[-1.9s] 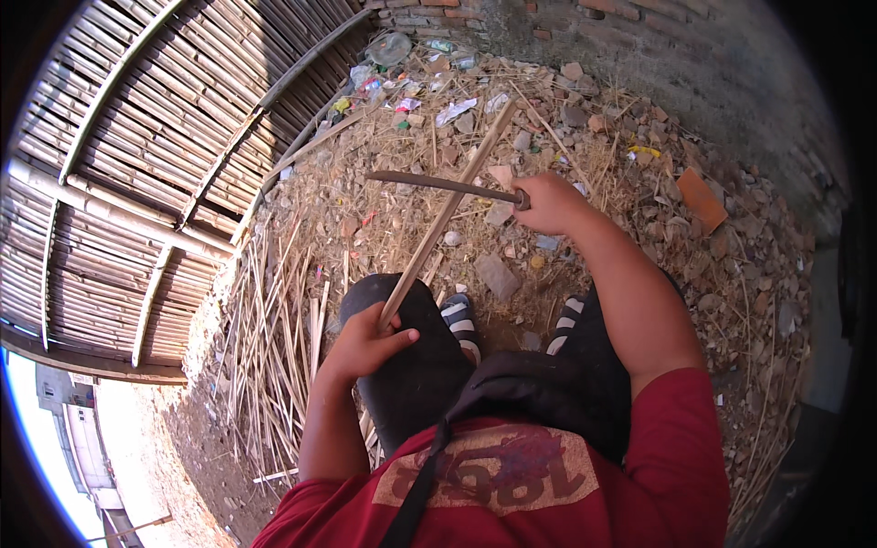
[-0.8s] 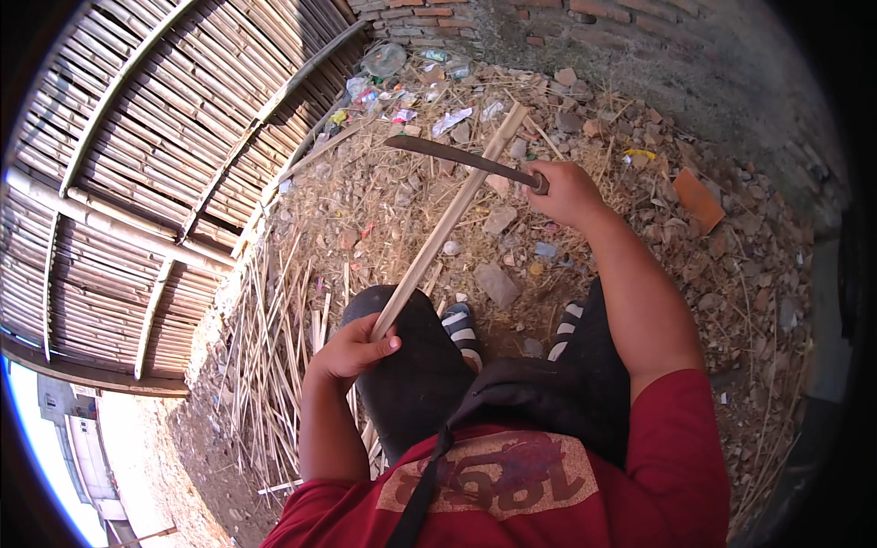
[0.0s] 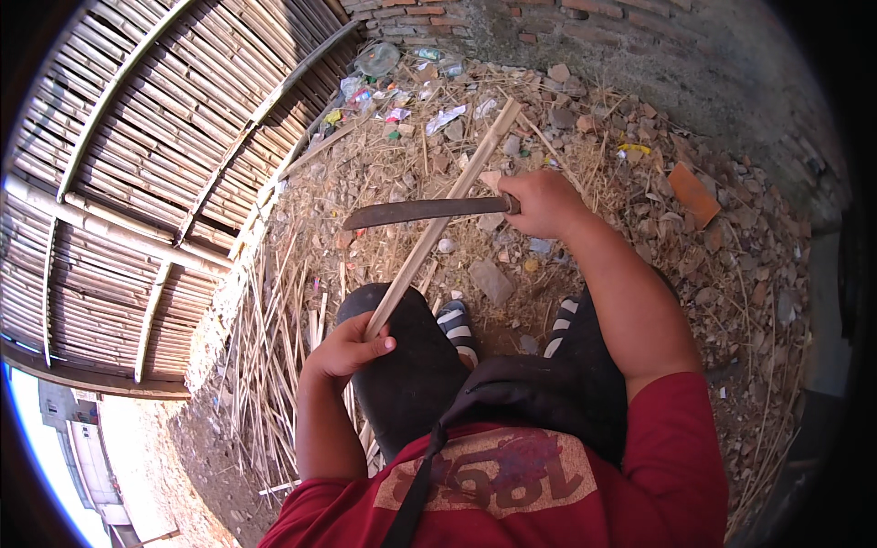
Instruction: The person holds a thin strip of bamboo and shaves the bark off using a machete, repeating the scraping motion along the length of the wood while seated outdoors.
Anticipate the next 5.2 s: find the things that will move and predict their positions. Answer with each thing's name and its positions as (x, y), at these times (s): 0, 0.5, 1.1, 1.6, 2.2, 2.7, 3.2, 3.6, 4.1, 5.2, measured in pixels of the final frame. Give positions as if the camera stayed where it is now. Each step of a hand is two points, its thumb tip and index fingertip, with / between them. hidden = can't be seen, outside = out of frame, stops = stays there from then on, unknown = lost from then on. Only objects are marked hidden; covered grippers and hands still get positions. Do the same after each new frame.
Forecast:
dark metal machete: (438, 208) (439, 206) (445, 198) (455, 186) (464, 168) (465, 172) (461, 180) (434, 219) (426, 234) (418, 226)
thin pale bamboo strip: (439, 220) (439, 221) (442, 225) (457, 227) (453, 227) (453, 228) (450, 227) (450, 228) (448, 229) (442, 227)
right hand: (509, 212)/(514, 200) (511, 213)/(512, 202) (513, 219)/(514, 206) (515, 218)/(523, 204) (528, 215)/(524, 195) (524, 214)/(529, 202) (525, 220)/(528, 209) (512, 238)/(512, 228) (504, 248)/(503, 237) (495, 238)/(494, 227)

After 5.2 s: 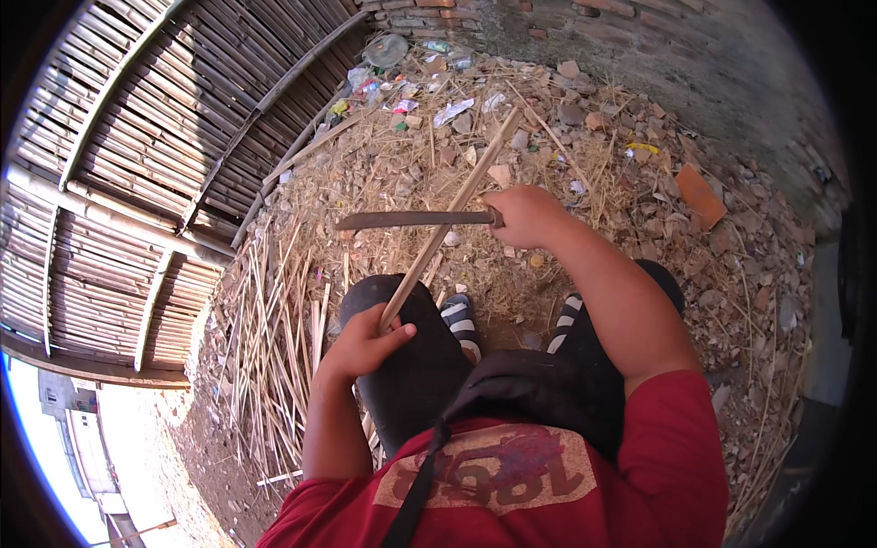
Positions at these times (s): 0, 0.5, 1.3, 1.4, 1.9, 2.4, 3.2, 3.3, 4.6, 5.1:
dark metal machete: (423, 218) (419, 255) (447, 170) (431, 183) (453, 165) (473, 141) (427, 226) (437, 202) (470, 147) (452, 184)
left hand: (412, 331)/(396, 331) (411, 335)/(395, 332) (409, 338)/(393, 330) (408, 336)/(392, 328) (408, 338)/(392, 328) (411, 342)/(392, 332) (408, 354)/(389, 333) (408, 354)/(389, 332) (410, 349)/(392, 329) (424, 334)/(394, 329)
right hand: (501, 232)/(499, 221) (493, 239)/(491, 224) (503, 201)/(512, 194) (494, 214)/(502, 204) (514, 201)/(520, 192) (525, 186)/(531, 178) (500, 223)/(500, 207) (504, 216)/(507, 201) (521, 198)/(525, 183) (516, 221)/(517, 208)

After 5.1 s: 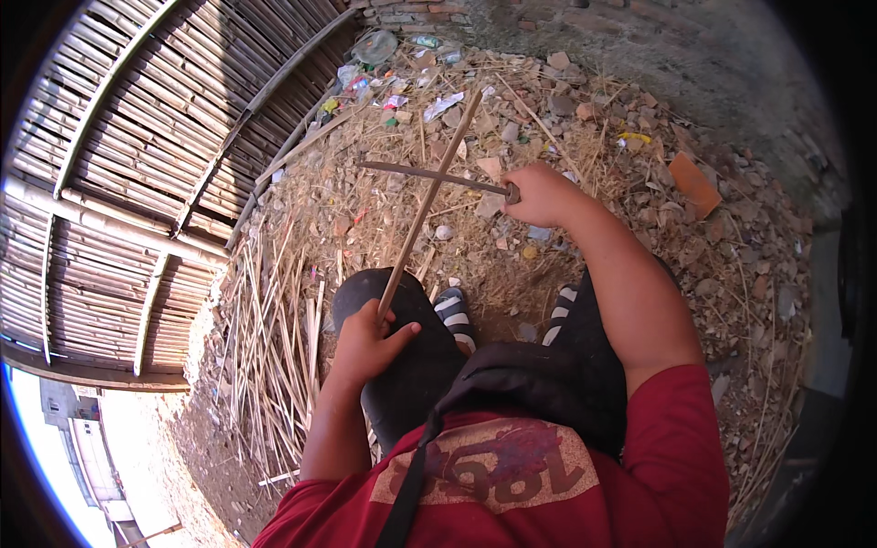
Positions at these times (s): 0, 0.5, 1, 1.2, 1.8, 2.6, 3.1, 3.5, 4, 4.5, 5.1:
dark metal machete: (441, 177) (419, 214) (426, 224) (456, 175) (453, 173) (451, 171) (451, 155) (441, 189) (453, 155) (436, 159) (449, 174)
thin pale bamboo strip: (428, 203) (444, 210) (447, 207) (452, 210) (452, 214) (449, 215) (445, 214) (447, 220) (443, 216) (429, 212) (433, 213)
left hand: (415, 329)/(386, 324) (406, 313)/(387, 326) (398, 307)/(388, 323) (400, 307)/(388, 324) (399, 305)/(387, 323) (397, 304)/(388, 321) (416, 327)/(391, 327) (416, 331)/(392, 326) stops
right hand: (506, 213)/(508, 200) (498, 231)/(503, 214) (506, 241)/(504, 212) (519, 219)/(520, 194) (513, 220)/(519, 202) (505, 219)/(510, 205) (503, 209)/(506, 197) (501, 222)/(506, 207) (505, 209)/(509, 197) (498, 214)/(496, 200) (512, 210)/(512, 205)

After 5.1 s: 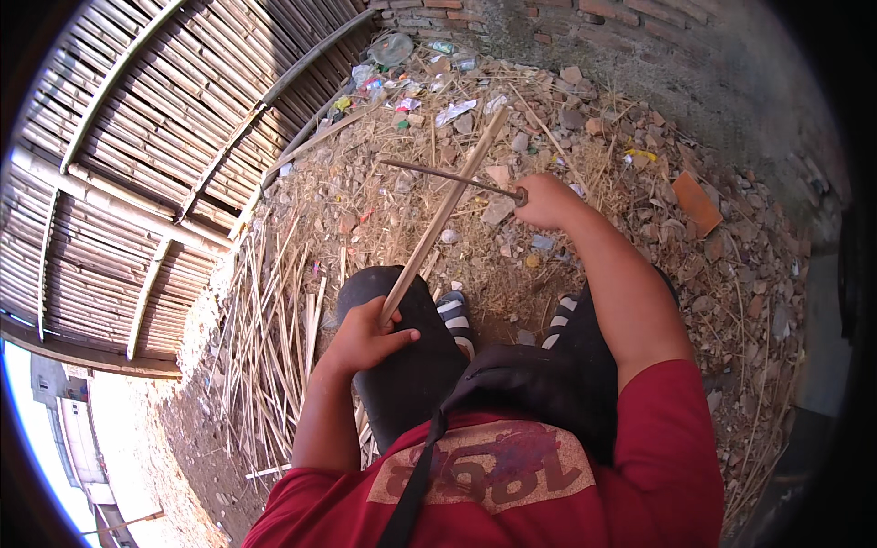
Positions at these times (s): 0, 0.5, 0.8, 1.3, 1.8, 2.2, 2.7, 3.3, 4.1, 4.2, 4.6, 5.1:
dark metal machete: (458, 178) (442, 178) (432, 186) (414, 223) (410, 201) (423, 193) (407, 230) (447, 178) (398, 264) (416, 218) (411, 232) (422, 203)
thin pale bamboo strip: (441, 215) (437, 188) (451, 200) (427, 188) (434, 191) (441, 196) (438, 196) (453, 202) (436, 192) (443, 195) (440, 195) (449, 194)
left hand: (413, 333)/(391, 324) (384, 301)/(392, 306) (392, 299)/(388, 300) (417, 301)/(399, 302) (409, 308)/(399, 302) (419, 303)/(399, 303) (424, 306)/(399, 306) stops
right hand: (517, 217)/(517, 212) (510, 208)/(509, 194) (503, 211)/(511, 201) (488, 234)/(494, 225) (482, 234)/(481, 224) (490, 230)/(489, 218) (493, 239)/(489, 225) (502, 230)/(503, 215) (475, 257)/(477, 242) (483, 242)/(488, 231) (482, 241)/(486, 227) (491, 228)/(494, 215)

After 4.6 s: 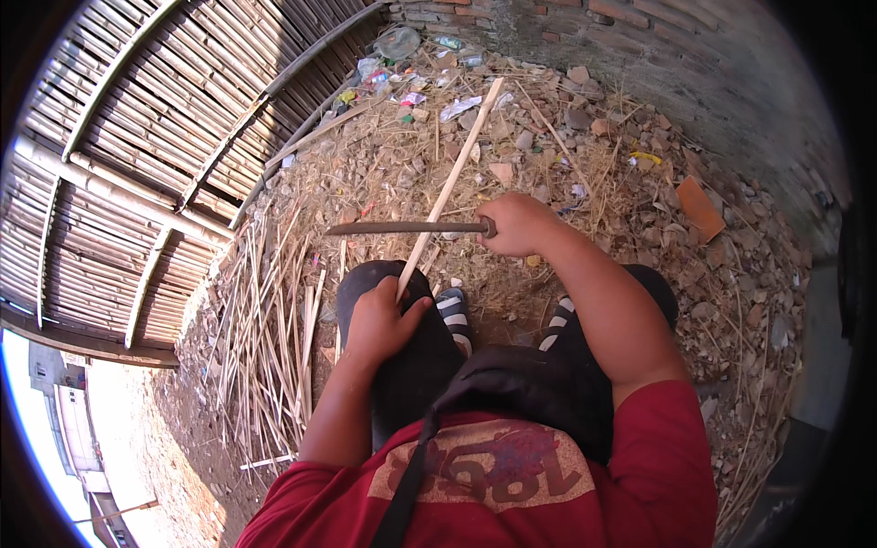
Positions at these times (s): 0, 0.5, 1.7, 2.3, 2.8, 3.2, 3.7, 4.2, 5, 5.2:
dark metal machete: (415, 226) (428, 197) (462, 152) (428, 210) (417, 219) (447, 173) (448, 177) (431, 202) (464, 146) (419, 252)
right hand: (487, 239)/(492, 225) (497, 225)/(501, 213) (510, 209)/(518, 200) (500, 235)/(502, 221) (499, 238)/(498, 227) (503, 223)/(509, 209) (506, 225)/(510, 210) (500, 229)/(510, 217) (511, 204)/(518, 192) (494, 243)/(504, 228)

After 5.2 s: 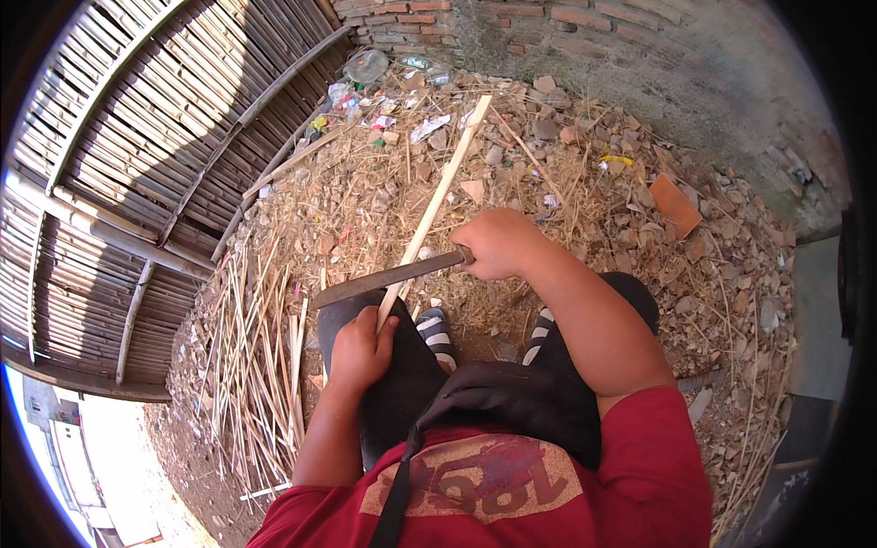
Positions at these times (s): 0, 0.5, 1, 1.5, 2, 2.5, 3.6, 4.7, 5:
dark metal machete: (395, 275) (400, 259) (402, 251) (407, 231) (410, 221) (420, 193) (412, 205) (391, 273) (409, 219)
thin pale bamboo strip: (430, 212) (436, 214) (436, 215) (438, 218) (431, 214) (426, 215) (424, 211) (437, 233) (430, 224)
left hand: (391, 318)/(379, 324) (393, 319)/(380, 325) (395, 320)/(380, 327) (397, 320)/(379, 328) (403, 320)/(379, 328) (402, 321)/(379, 328) (408, 323)/(382, 324) (402, 340)/(380, 332) (403, 330)/(381, 330)
right hand: (468, 262)/(477, 246) (474, 256)/(481, 242) (477, 250)/(485, 236) (480, 248)/(485, 231) (485, 234)/(487, 227) (485, 233)/(488, 227) (474, 242)/(483, 230) (468, 279)/(466, 251) (478, 262)/(478, 229)

